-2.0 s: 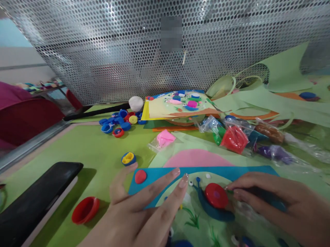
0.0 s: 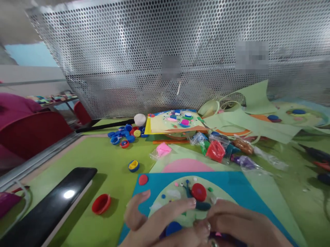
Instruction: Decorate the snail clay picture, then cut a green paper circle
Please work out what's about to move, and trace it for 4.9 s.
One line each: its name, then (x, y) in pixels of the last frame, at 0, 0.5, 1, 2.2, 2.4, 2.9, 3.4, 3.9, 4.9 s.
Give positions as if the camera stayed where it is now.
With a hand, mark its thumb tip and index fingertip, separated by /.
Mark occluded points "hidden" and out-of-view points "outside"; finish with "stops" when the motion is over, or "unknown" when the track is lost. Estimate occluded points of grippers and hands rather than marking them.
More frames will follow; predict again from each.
small purple clay bit: hidden hidden outside hidden hidden hidden (182, 210) (170, 205) (168, 194)

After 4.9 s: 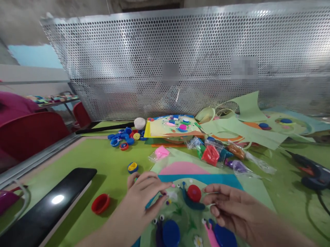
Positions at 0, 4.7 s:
small purple clay bit: (165, 193) (168, 201)
left hand: (163, 194)/(173, 185) (152, 200)/(173, 182)
right hand: (209, 201)/(207, 192) (219, 188)/(213, 186)

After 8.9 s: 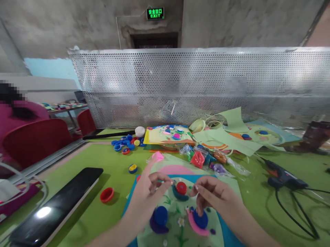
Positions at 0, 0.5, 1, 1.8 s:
left hand: (170, 180)/(158, 158) (169, 173)/(158, 157) (169, 175)/(151, 153) (166, 184)/(168, 167)
right hand: (194, 185)/(194, 193) (192, 185)/(194, 194) (193, 178)/(194, 184) (194, 179)/(196, 184)

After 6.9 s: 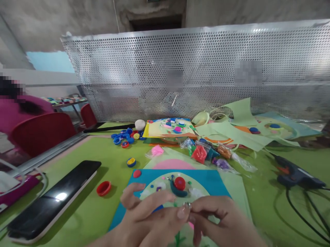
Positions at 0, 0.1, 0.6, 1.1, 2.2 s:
small purple clay bit: hidden hidden (167, 181) (165, 182) (167, 194)
left hand: (168, 209)/(181, 211) (172, 214)/(179, 207) (162, 179)/(159, 156) (161, 184)/(164, 162) (164, 188)/(166, 197)
right hand: (180, 217)/(183, 233) (183, 210)/(183, 225) (191, 197)/(197, 199) (188, 192)/(188, 201) (185, 206)/(197, 206)

